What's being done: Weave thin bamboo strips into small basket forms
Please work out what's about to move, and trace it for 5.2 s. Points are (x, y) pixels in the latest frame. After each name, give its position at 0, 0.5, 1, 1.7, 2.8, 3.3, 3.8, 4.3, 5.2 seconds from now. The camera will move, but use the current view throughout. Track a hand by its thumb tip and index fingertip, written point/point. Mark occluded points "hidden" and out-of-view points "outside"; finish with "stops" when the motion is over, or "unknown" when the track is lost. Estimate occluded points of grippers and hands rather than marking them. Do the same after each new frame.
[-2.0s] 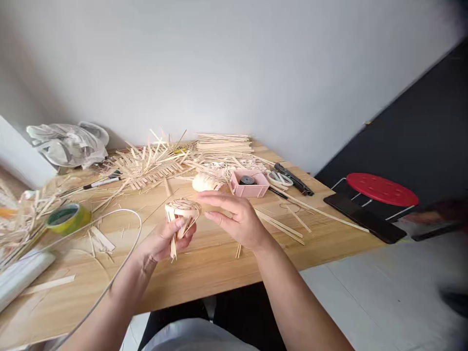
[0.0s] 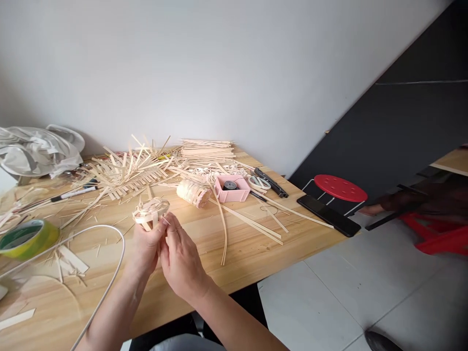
partly woven bamboo basket: (151, 214) (160, 217) (162, 214) (163, 211) (148, 220) (157, 226) (166, 230) (168, 230) (169, 229)
thin flexible bamboo strip: (224, 224) (228, 222) (234, 221) (182, 247) (181, 226) (183, 229) (182, 233) stops
left hand: (171, 218)/(165, 211) (176, 226)/(170, 223) unknown
right hand: (169, 237)/(166, 216) (223, 211)/(223, 209) (238, 211)/(229, 208) (188, 247)/(183, 256) (188, 224)/(189, 235) (186, 226)/(186, 235) (184, 229)/(191, 239) (182, 236)/(193, 230) (194, 234)/(183, 234)

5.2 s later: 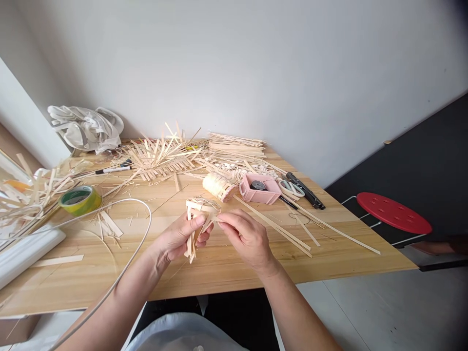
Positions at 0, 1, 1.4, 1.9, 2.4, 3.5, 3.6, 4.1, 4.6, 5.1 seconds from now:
partly woven bamboo basket: (201, 212) (201, 213) (201, 213) (193, 208) (180, 203) (162, 198) (163, 196) (160, 195) (162, 192) (165, 197)
thin flexible bamboo strip: (216, 218) (216, 218) (217, 218) (220, 214) (217, 214) (200, 248) (201, 250) (235, 218) (335, 180) (233, 176)
left hand: (205, 217)/(210, 225) (203, 216)/(209, 227) (203, 212)/(211, 227) (189, 207)/(203, 222) (172, 204)/(196, 203) (152, 196)/(182, 190) (154, 195)/(182, 189) (161, 198)/(173, 197) (159, 198)/(175, 198) (161, 202)/(180, 195)
right hand: (223, 222)/(212, 219) (224, 219)/(216, 219) (224, 220)/(217, 219) (232, 214)/(227, 214) (246, 216)/(240, 204) (218, 225)/(207, 227) (217, 228)/(208, 230) (269, 203)/(269, 201) (311, 175)/(314, 178) (259, 189)/(255, 185)

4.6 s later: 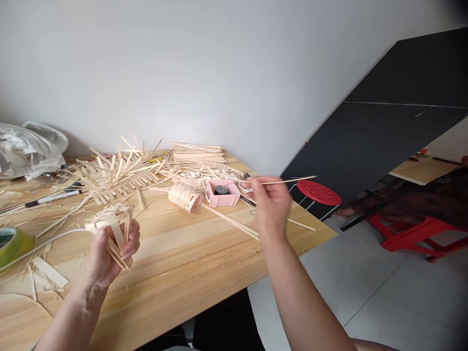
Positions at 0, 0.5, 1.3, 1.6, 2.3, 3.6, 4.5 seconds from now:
partly woven bamboo basket: (112, 222) (117, 227) (117, 225) (117, 225) (118, 226) (140, 235) (154, 240)
thin flexible bamboo strip: (271, 183) (197, 187) (189, 180) stops
wide flat bamboo strip: (234, 221) (234, 221) (231, 211) (231, 209) (230, 204) (192, 245) (176, 253)
left hand: (106, 232)/(131, 225) (111, 235)/(138, 220) (110, 233)/(138, 218) (111, 233)/(138, 221) (112, 233)/(139, 220) (126, 240)/(153, 245) (138, 248)/(168, 251)
right hand: (254, 181)/(257, 183) (222, 196)/(218, 192) (235, 213)/(233, 217) (232, 213)/(232, 215) (234, 205)/(229, 207) (213, 240)/(207, 238) (193, 246)/(194, 252)

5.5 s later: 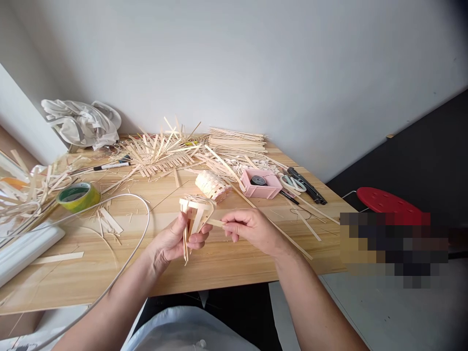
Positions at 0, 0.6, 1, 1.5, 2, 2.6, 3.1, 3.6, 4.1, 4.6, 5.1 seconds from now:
partly woven bamboo basket: (197, 210) (184, 202) (181, 201) (178, 199) (180, 197) (184, 199) (186, 202) (198, 207) (205, 213) (189, 204) (192, 206)
wide flat bamboo strip: (223, 225) (295, 207) (246, 206) (241, 212) (232, 216) (213, 214) (227, 216) (226, 221) (223, 223) (241, 220) (226, 221)
left hand: (182, 212)/(207, 220) (170, 202)/(198, 202) (171, 201)/(196, 200) (166, 202)/(190, 202) (179, 197)/(192, 198) (186, 199)/(197, 206) (178, 203)/(200, 204) (185, 206)/(209, 216) (189, 211)/(215, 226) (178, 206)/(198, 211) (184, 209)/(203, 216)
right hand: (226, 225)/(226, 232) (332, 186)/(337, 201) (284, 199)/(283, 207) (265, 210)/(265, 214) (257, 214)/(252, 218) (212, 219)/(210, 218) (229, 216)/(235, 228) (227, 222)/(227, 229) (221, 222)/(222, 233) (245, 220)/(247, 230) (233, 221)/(232, 231)

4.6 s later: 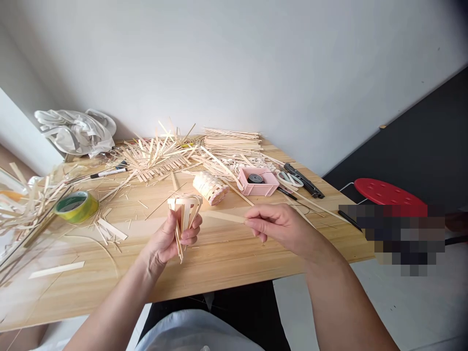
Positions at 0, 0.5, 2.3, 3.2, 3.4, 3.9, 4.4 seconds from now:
partly woven bamboo basket: (185, 207) (189, 209) (197, 212) (205, 208) (203, 208) (206, 202) (207, 199)
wide flat bamboo strip: (238, 219) (224, 222) (227, 222) (209, 227) (203, 231) (198, 223) (205, 219)
left hand: (174, 210)/(195, 214) (180, 213)/(200, 219) (197, 215)/(205, 223) (221, 223)/(211, 201) (217, 227)/(201, 194) (206, 214)/(194, 185) (209, 210)/(193, 180)
right hand: (242, 219)/(245, 229) (230, 221)/(230, 231) (232, 224)/(233, 233) (207, 224)/(205, 233) (204, 230)/(205, 243) (203, 226)/(205, 239) (212, 219)/(219, 240)

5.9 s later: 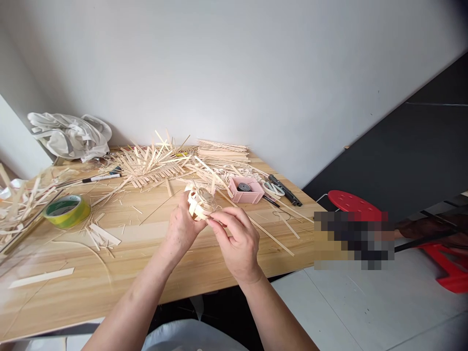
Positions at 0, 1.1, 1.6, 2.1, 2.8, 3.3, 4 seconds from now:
wide flat bamboo strip: (209, 218) (228, 201) (221, 215) (220, 208) (204, 213) (205, 209) (207, 209)
left hand: (210, 214)/(195, 193) (214, 217)/(204, 204) (213, 222)/(202, 217) unknown
right hand: (213, 217)/(208, 218) (231, 207)/(226, 200) (222, 214)/(228, 225) (220, 213)/(217, 203) (208, 217)/(199, 214) (209, 219)/(196, 211) (214, 212)/(208, 204)

